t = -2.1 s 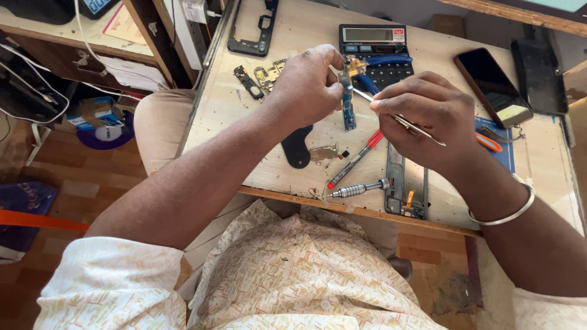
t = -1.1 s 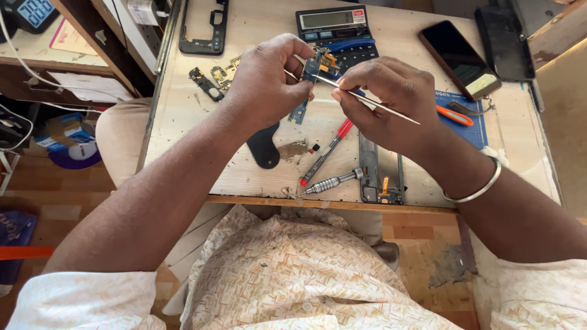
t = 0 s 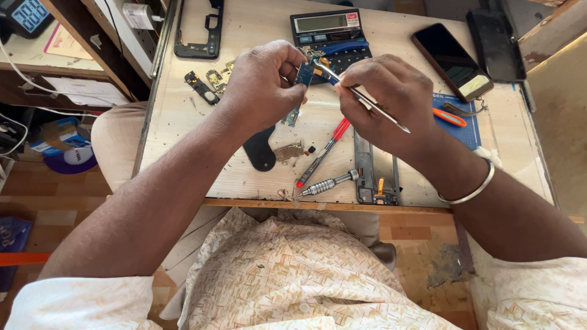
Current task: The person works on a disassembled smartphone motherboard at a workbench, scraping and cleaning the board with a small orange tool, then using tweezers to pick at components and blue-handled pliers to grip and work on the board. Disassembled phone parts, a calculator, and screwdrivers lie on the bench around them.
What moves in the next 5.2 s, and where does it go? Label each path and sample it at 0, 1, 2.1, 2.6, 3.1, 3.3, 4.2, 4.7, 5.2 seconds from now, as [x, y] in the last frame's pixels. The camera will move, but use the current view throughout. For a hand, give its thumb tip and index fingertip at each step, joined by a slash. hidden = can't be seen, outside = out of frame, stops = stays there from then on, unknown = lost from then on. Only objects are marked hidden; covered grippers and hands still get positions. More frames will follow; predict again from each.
thin metal pry tool: [362, 97] [373, 96] [351, 112] [342, 114] [353, 98] [352, 95] [357, 99] [362, 110] [356, 115]
left hand: [302, 89]/[302, 67] [299, 85]/[297, 67] [232, 36]/[233, 28] [246, 14]/[247, 9] unknown
right hand: [338, 86]/[346, 84] [337, 87]/[348, 86] [327, 103]/[336, 99] [321, 106]/[330, 101] [331, 86]/[336, 79] [330, 86]/[334, 79] [337, 82]/[339, 77] [328, 97]/[335, 89] [327, 105]/[327, 95]

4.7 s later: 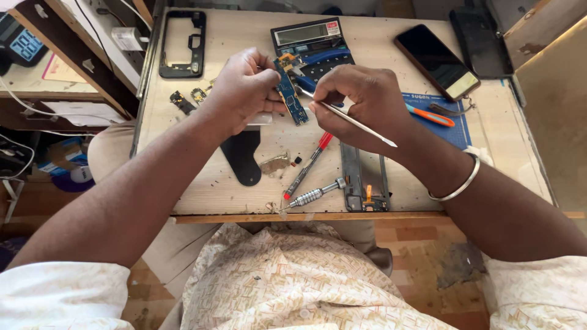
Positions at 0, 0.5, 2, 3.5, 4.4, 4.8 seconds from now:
narrow blue circuit board: [290, 90] [295, 102] [298, 103] [292, 101] stops
thin metal pry tool: [347, 117] [342, 122] [340, 131] [350, 120] [354, 125] [353, 117]
left hand: [278, 73]/[277, 66] [288, 94]/[291, 82] [287, 89]/[293, 80] [283, 85]/[280, 77] stops
right hand: [313, 106]/[318, 97] [313, 114]/[312, 104] [312, 120]/[311, 110] [317, 125]/[314, 119] [325, 133]/[319, 126] [322, 128]/[319, 123]

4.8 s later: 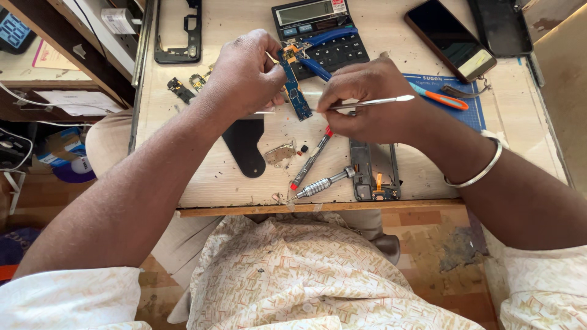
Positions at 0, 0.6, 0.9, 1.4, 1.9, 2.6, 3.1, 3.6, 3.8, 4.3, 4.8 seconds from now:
narrow blue circuit board: [293, 84] [294, 85] [290, 84] [288, 82] [282, 71] [299, 75] [281, 56] stops
thin metal pry tool: [362, 104] [369, 83] [380, 90] [392, 99] [329, 91] stops
blue-handled cutting pliers: [314, 50] [314, 50] [314, 50] [314, 50] [336, 41] [355, 42] [363, 39] [334, 64] [333, 67] [332, 72] [330, 74]
left hand: [285, 71]/[280, 60] [283, 72]/[278, 60] [280, 69]/[275, 56] [283, 64]/[275, 55] [278, 53]/[268, 43] [285, 54]/[294, 43] [263, 35]/[268, 20] [266, 36]/[266, 27] stops
right hand: [327, 115]/[324, 110] [332, 89]/[334, 81] [393, 44]/[406, 44] [348, 104]/[369, 73] [336, 43]/[348, 32] [386, 24]/[385, 17] [360, 59]/outside [346, 91]/[361, 20] [343, 95]/[357, 26] [340, 105]/[355, 38] [341, 106]/[351, 36]

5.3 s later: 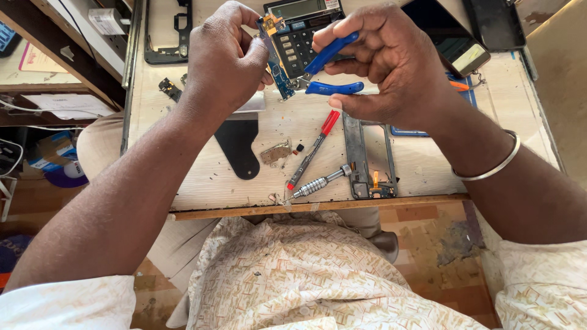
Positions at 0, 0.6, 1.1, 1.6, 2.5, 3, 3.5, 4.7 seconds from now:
narrow blue circuit board: [274, 59] [271, 52] [243, 17] [243, 28] [259, 28] [260, 19] stops
blue-handled cutting pliers: [326, 72] [326, 66] [336, 59] [329, 76] [322, 31] [320, 36] stops
left hand: [264, 36]/[263, 26] [255, 34]/[256, 22] [222, 14]/[216, 2] [229, 26]/[223, 6] [257, 52]/[255, 7] [258, 24]/[264, 6] stops
right hand: [335, 101]/[344, 39] [334, 100]/[344, 32] [331, 92]/[354, 19] [345, 101]/[359, 57] [330, 80]/[353, 13] [320, 86]/[347, 26] [322, 86]/[346, 35] [317, 91]/[343, 34]

